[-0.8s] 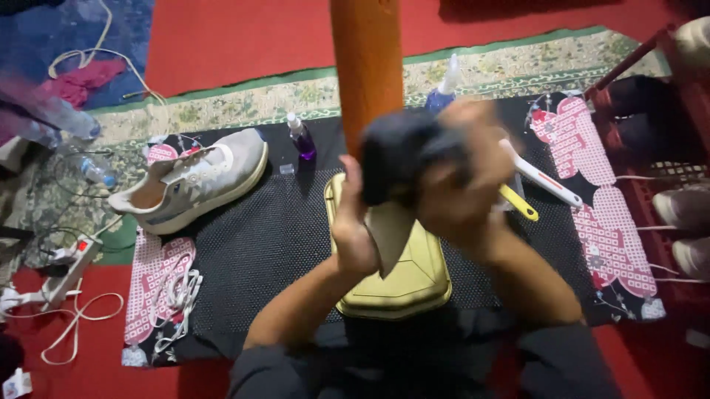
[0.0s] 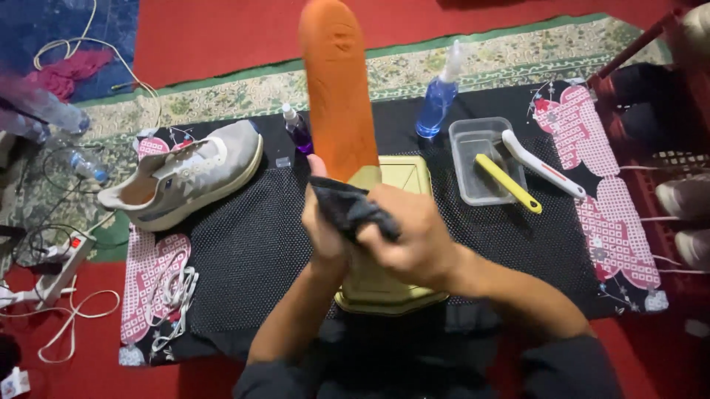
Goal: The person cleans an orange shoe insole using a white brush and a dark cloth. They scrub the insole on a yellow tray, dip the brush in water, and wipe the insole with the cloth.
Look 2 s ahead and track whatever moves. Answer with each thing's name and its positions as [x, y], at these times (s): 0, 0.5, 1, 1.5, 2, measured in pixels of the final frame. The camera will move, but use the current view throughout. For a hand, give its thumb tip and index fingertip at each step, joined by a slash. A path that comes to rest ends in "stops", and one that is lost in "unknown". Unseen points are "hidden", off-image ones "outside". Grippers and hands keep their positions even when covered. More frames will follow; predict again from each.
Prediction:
orange and grey shoe insole: [343, 139] [358, 132] [360, 134] [395, 153] [392, 166]
dark cloth with yellow side: [351, 207] [410, 134] [437, 164] [447, 149] [449, 138]
left hand: [311, 179]/[322, 165] [327, 185]/[356, 160] [322, 167]/[354, 128] [348, 248]/[389, 140] [293, 151]/[338, 92]
right hand: [363, 216]/[370, 220] [369, 177]/[379, 188] [428, 180]/[413, 147] [425, 174]/[422, 129] [432, 165]/[420, 123]

